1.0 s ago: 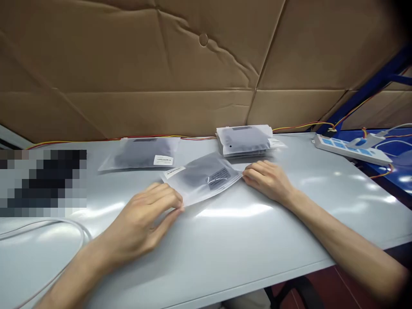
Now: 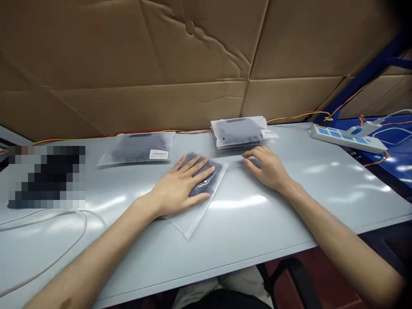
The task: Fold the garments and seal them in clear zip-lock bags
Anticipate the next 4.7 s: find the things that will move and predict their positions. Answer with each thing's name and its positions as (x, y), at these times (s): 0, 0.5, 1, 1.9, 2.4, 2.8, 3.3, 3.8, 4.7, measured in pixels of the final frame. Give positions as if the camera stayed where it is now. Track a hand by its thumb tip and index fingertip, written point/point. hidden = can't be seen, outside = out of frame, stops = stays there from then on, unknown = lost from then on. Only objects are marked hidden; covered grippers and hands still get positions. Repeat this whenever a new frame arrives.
frosted zip-lock bag with dark garment: (195, 191) (190, 199) (187, 205) (138, 143) (134, 143) stops
frosted zip-lock bag with white label: (239, 130) (239, 130) (239, 130) (239, 130) (239, 130) (239, 130) (232, 133) (206, 160) (208, 200)
left hand: (209, 196)/(215, 169) (202, 177)/(206, 166) (178, 169)/(177, 169) (109, 138)/(105, 137) (112, 129)/(104, 128) (193, 169)/(197, 166) (199, 180)/(204, 176) (201, 176)/(202, 156) (211, 211)/(212, 192)
right hand: (246, 160)/(243, 160) (245, 162)/(244, 163) (245, 163)/(243, 164) (245, 163)/(242, 164) (257, 141)/(252, 140) (263, 133)/(264, 126) (256, 148)/(250, 132) (220, 181)/(214, 177) (229, 162)/(230, 165)

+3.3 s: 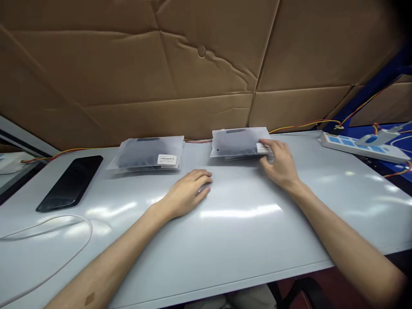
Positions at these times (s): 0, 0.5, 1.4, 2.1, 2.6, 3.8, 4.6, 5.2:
frosted zip-lock bag with white label: (239, 142) (215, 168) (217, 208) (220, 206) (218, 205) (212, 197) (212, 198) (212, 200)
left hand: (208, 188)/(213, 185) (209, 184)/(211, 165) (220, 220)/(221, 201) (227, 217)/(229, 189) (227, 206)/(226, 187) (220, 196)/(215, 179) (220, 205)/(214, 173) (220, 205)/(213, 172)
right hand: (264, 157)/(258, 141) (228, 190)/(223, 186) (238, 171)/(239, 174) (237, 173)/(241, 180) (237, 179)/(242, 186) (241, 208)/(244, 216) (224, 186)/(228, 190) (238, 183)/(244, 189)

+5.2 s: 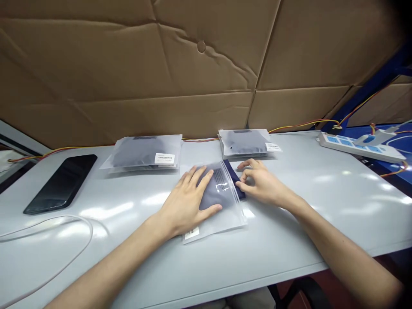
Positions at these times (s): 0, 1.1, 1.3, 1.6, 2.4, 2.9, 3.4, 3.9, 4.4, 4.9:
frosted zip-lock bag with white label: (212, 201) (197, 200) (192, 201) (180, 205) (168, 228) stops
navy blue garment: (225, 189) (242, 179) (243, 182) (243, 185) (230, 198) (245, 185) (235, 187) (238, 186) (233, 187) (217, 191)
left hand: (220, 206)/(212, 172) (209, 200)/(214, 182) (210, 196)/(212, 183) (208, 190)/(205, 184) (204, 186)/(201, 182) (217, 198)/(218, 194) (211, 189)/(209, 191) (230, 193)/(226, 186) (202, 185)/(202, 165) (179, 186)/(178, 172)
right hand: (238, 183)/(244, 189) (236, 189)/(241, 179) (239, 183)/(240, 181) (239, 181)/(240, 182) (231, 186)/(232, 186) (276, 160)/(278, 163) (255, 175)/(254, 176) stops

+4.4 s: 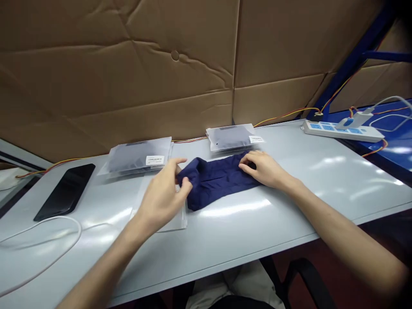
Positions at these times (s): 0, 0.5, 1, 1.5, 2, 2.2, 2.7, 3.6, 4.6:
navy blue garment: (218, 179) (204, 185) (208, 182) (208, 181) (209, 181) (209, 180) (210, 180) (211, 184) (212, 188)
left hand: (186, 179)/(186, 163) (166, 183)/(166, 171) (184, 185)/(186, 179) (185, 183)/(188, 179) (186, 185)/(189, 180) (186, 185)/(189, 180) (187, 185)/(188, 180) (181, 198)/(181, 205) (190, 197)/(201, 178)
right hand: (240, 165)/(241, 168) (241, 165)/(242, 167) (243, 163)/(244, 166) (242, 163)/(243, 166) (243, 164)/(244, 166) (243, 164)/(244, 166) (243, 164)/(244, 166) (255, 171)/(256, 172) (243, 170)/(243, 167)

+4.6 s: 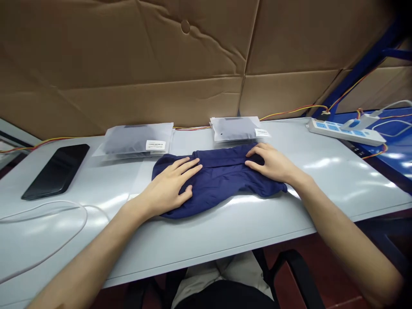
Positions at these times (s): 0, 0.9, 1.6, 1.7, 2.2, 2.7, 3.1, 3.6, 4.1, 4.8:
navy blue garment: (214, 179) (214, 179) (213, 181) (213, 181) (213, 181) (211, 184) (209, 191) (209, 203) (212, 199) (212, 201)
left hand: (191, 186)/(203, 167) (189, 186)/(201, 165) (186, 187)/(202, 168) (186, 187)/(202, 168) (188, 186)/(201, 169) (194, 180)/(197, 173) (193, 177)/(194, 173) (189, 169)/(192, 166) (194, 176)/(197, 169) (192, 175)/(196, 169)
right hand: (247, 162)/(246, 159) (248, 161)/(246, 160) (247, 161)/(246, 161) (247, 161)/(246, 161) (248, 161)/(246, 161) (247, 172)/(246, 164) (251, 165)/(251, 167) (255, 154)/(252, 154) (246, 158)/(243, 155) (245, 160)/(242, 158)

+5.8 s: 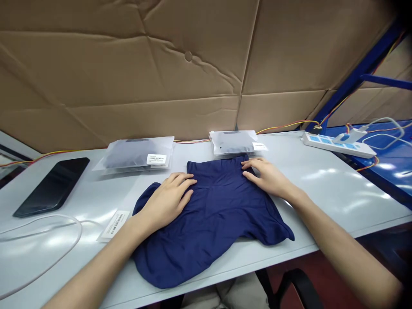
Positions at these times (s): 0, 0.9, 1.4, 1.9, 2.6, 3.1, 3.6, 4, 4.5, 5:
navy blue garment: (212, 216) (213, 217) (213, 224) (207, 225) (209, 224) (212, 193) (211, 192) (215, 189) (211, 186) (210, 183)
left hand: (192, 190)/(197, 183) (192, 190)/(197, 183) (195, 187)/(197, 183) (196, 168)/(195, 169) (198, 198)/(198, 193) (200, 188)/(202, 176) (200, 183)/(201, 171) (189, 201)/(194, 187) (160, 205)/(160, 207) (172, 188)/(167, 190)
right hand: (244, 173)/(241, 171) (246, 170)/(243, 171) (247, 165)/(246, 173) (251, 163)/(244, 161) (247, 178)/(257, 186) (249, 169)/(247, 169) (248, 170)/(243, 165) (259, 175)/(255, 176) (273, 189)/(273, 193) (262, 169)/(261, 169)

